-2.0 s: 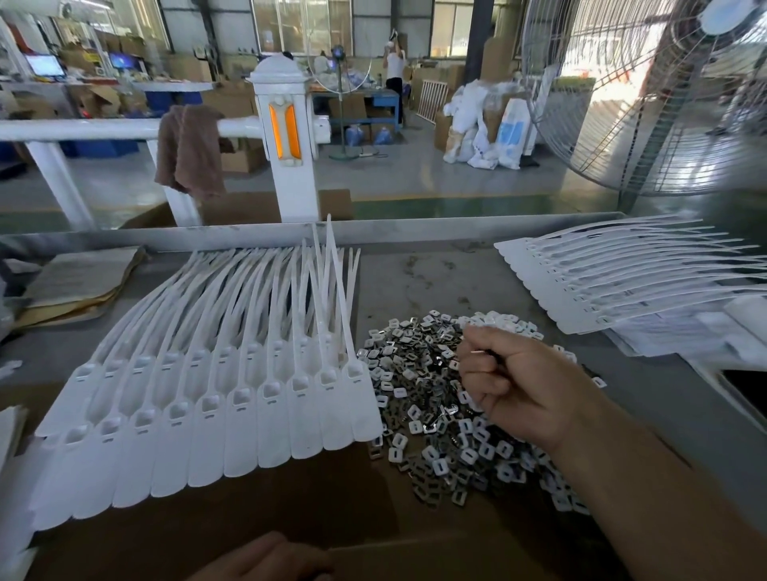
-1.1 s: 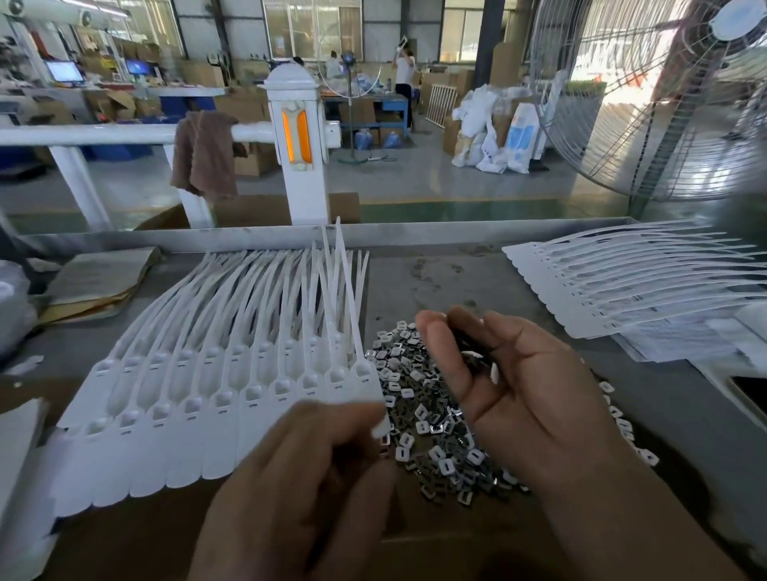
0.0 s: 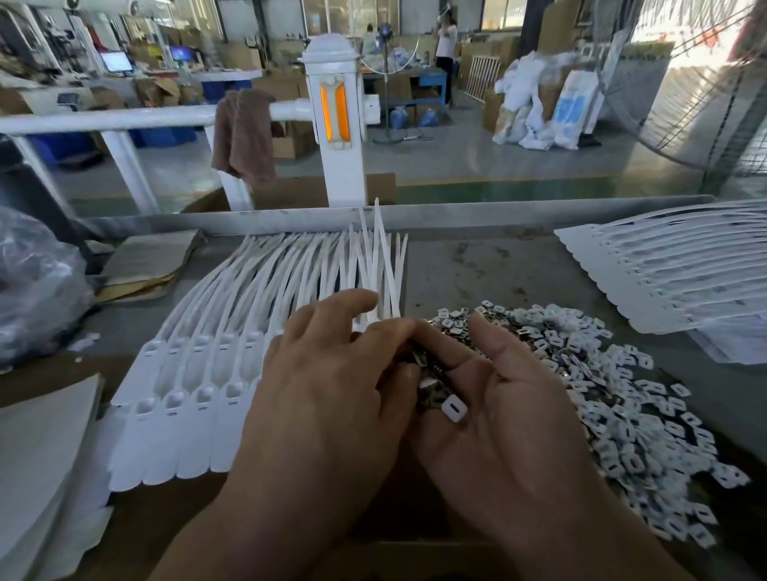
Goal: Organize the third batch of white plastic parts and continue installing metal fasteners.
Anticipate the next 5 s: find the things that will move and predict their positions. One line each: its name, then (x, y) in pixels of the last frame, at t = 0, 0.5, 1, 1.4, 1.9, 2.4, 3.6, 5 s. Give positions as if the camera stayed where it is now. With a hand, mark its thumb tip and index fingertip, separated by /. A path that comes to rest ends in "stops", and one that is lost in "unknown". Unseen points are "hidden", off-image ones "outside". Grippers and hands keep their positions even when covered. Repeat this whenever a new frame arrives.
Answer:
handful of small metal fasteners: (436, 389) (434, 397) (435, 410) (444, 416) (441, 414) (442, 422) (547, 354) (479, 369)
left hand: (403, 358)/(406, 327) (407, 354)/(414, 358) (399, 350)/(404, 361) (398, 377)/(408, 349) (395, 375)/(404, 360) (401, 382)/(403, 364) (411, 350)/(410, 342) (446, 347)/(446, 330)
right hand: (465, 306)/(387, 322) (444, 321)/(382, 323) (404, 340)/(398, 398) (400, 367)/(408, 397) (406, 357)/(410, 412) (399, 379)/(395, 402) (523, 302)/(522, 310) (505, 293)/(432, 309)

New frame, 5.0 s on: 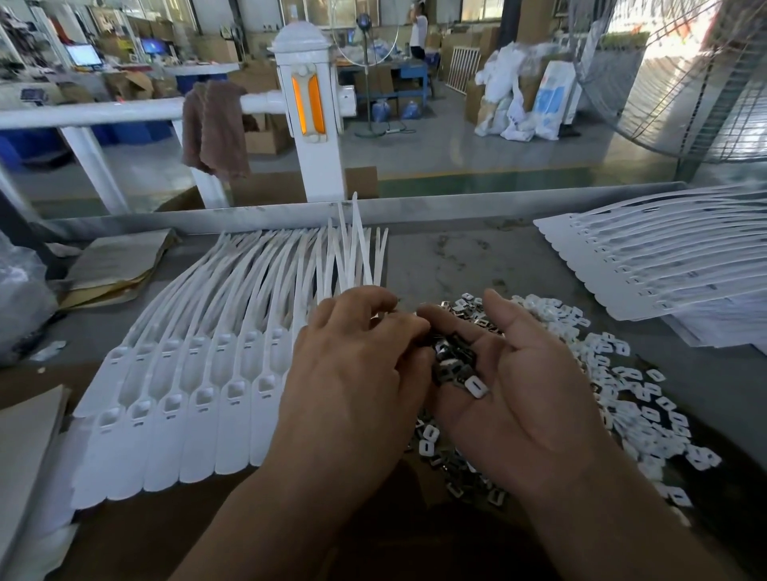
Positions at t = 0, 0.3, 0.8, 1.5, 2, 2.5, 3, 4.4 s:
handful of small metal fasteners: (455, 363) (454, 367) (454, 371) (449, 369) (450, 378) (446, 393) (478, 362) (463, 363)
small square metal fastener: hidden hidden hidden (407, 344) (400, 349) (391, 354) (329, 362) hidden
left hand: (422, 343)/(423, 324) (419, 343)/(421, 350) (431, 344)/(440, 342) (415, 344)/(420, 336) (419, 326)/(437, 327) (409, 356)/(406, 346) (339, 362)/(335, 357) (414, 355)/(406, 325)
right hand: (480, 285)/(407, 304) (473, 290)/(397, 305) (463, 290)/(380, 308) (463, 296)/(390, 314) (424, 315)/(409, 352) (400, 344)/(406, 373) (450, 318)/(435, 331) (470, 291)/(416, 308)

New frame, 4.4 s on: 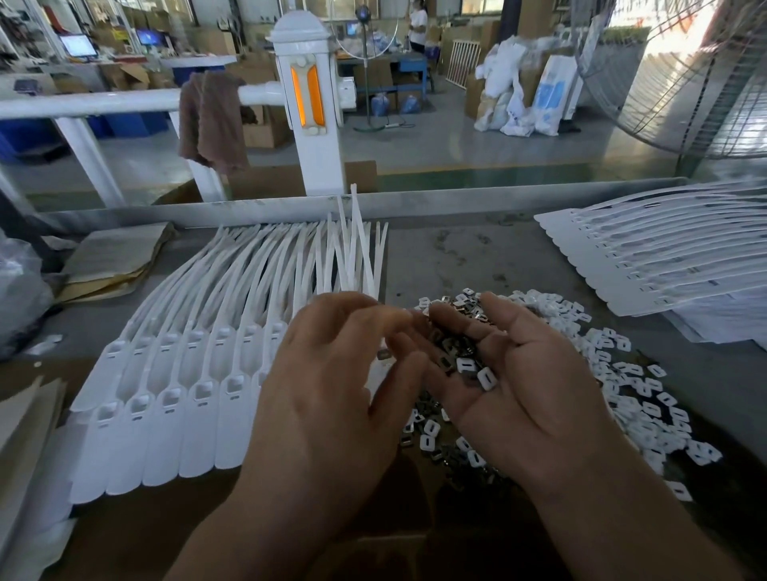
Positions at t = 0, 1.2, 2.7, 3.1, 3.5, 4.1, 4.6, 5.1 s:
handful of small metal fasteners: (465, 358) (443, 384) (446, 385) (450, 381) (471, 365) (478, 362) (450, 383) (443, 393)
small square metal fastener: hidden hidden (413, 329) (384, 329) (313, 359) (327, 365) stops
left hand: (416, 350)/(408, 319) (419, 334)/(420, 339) (416, 346)/(416, 328) (393, 340)/(382, 332) (315, 367)/(314, 359) (322, 377)/(315, 355) (354, 356)/(362, 345) (393, 378)/(410, 360)
right hand: (472, 285)/(417, 302) (407, 324)/(383, 343) (420, 317)/(404, 363) (407, 349)/(398, 343) (436, 340)/(420, 320) (443, 334)/(431, 316) (409, 362)/(398, 340) (399, 370)/(399, 355)

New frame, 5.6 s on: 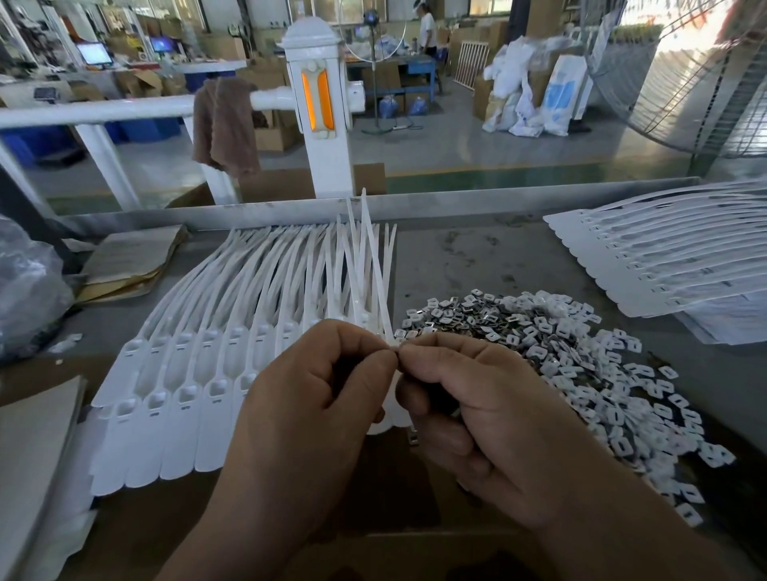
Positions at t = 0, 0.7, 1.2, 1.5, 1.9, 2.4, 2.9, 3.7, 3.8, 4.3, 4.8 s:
handful of small metal fasteners: (441, 399) (469, 372) (478, 367) (482, 365) (456, 369) (450, 387) (444, 392) (453, 386) (452, 388) (447, 398) (473, 371)
small square metal fastener: (394, 347) (291, 364) (307, 365) (309, 369) hidden hidden hidden hidden hidden hidden (310, 370)
small square metal fastener: hidden hidden hidden hidden hidden hidden hidden (412, 345) (412, 347) (396, 361) (276, 371)
left hand: (388, 361)/(394, 363) (297, 378)/(298, 367) (314, 367)/(310, 357) (311, 372)/(305, 348) (327, 345)/(330, 330) (419, 354)/(423, 342) (407, 339)/(415, 346) (418, 345)/(420, 339) (409, 355)/(426, 337) (409, 366)/(403, 356) (283, 381)/(279, 376)
right hand: (399, 354)/(395, 375) (441, 327)/(426, 347) (450, 322)/(435, 337) (451, 317)/(439, 336) (459, 305)/(406, 317) (451, 305)/(387, 326) (418, 334)/(393, 348) (415, 337)/(415, 368) (415, 337)/(414, 369) (404, 349)/(409, 383) (443, 330)/(422, 343)

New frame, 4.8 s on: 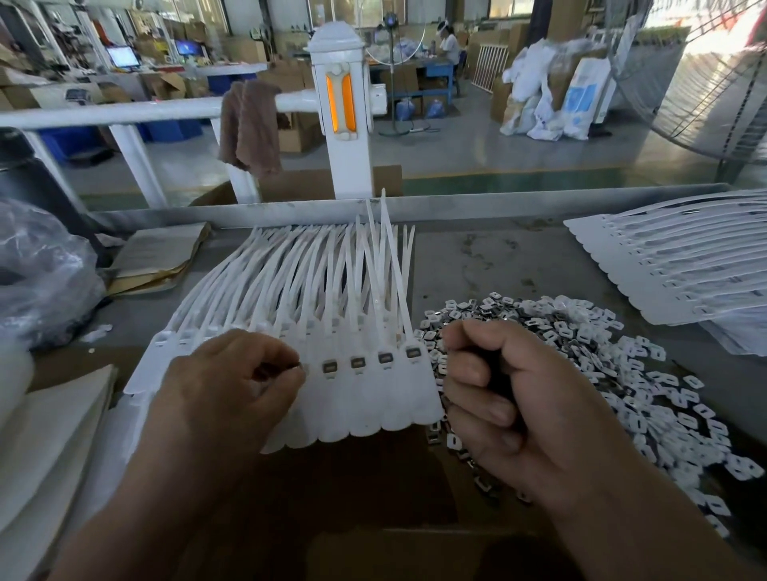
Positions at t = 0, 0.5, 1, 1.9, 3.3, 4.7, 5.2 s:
handful of small metal fasteners: (495, 371) (500, 367) (499, 368) (443, 404) (386, 429) (450, 381) (443, 386)
small square metal fastener: hidden hidden hidden hidden (293, 404) (342, 420) (352, 427)
left hand: (305, 376)/(302, 370) (299, 372)/(306, 370) (296, 371)/(301, 368) (415, 389)/(412, 372) (344, 387)/(344, 388) (332, 447)/(330, 415) (354, 436)/(339, 434)
right hand: (464, 331)/(444, 342) (468, 325)/(452, 336) (466, 326)/(449, 337) (455, 312)/(378, 338) (346, 378)/(350, 421) (423, 341)/(404, 344) (414, 343)/(395, 351)

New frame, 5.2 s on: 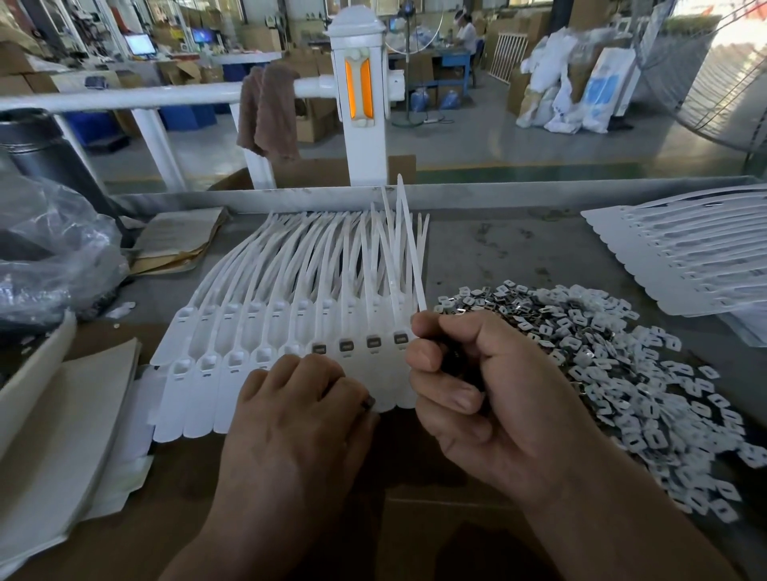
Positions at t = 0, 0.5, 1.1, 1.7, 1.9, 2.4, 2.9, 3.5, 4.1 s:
handful of small metal fasteners: (459, 363) (454, 369) (419, 406) (400, 427) (397, 440) (410, 414) (417, 408) (423, 397) (432, 400)
small square metal fastener: (368, 403) (375, 406) (366, 405) (356, 403) (345, 409) (287, 342) (293, 348) hidden hidden
left hand: (371, 410)/(355, 409) (371, 416)/(361, 415) (344, 381)/(334, 383) (362, 410)/(357, 397) (350, 423)/(358, 403) (290, 352)/(290, 349) (297, 349)/(294, 339) (313, 336)/(313, 327) (403, 373)/(416, 354)
right hand: (431, 321)/(414, 328) (426, 332)/(404, 334) (373, 369)/(379, 386) (360, 399)/(354, 414) (353, 416)/(351, 432) (366, 389)/(360, 407) (374, 377)/(365, 396) (396, 361)/(359, 356) (430, 310)/(362, 335)

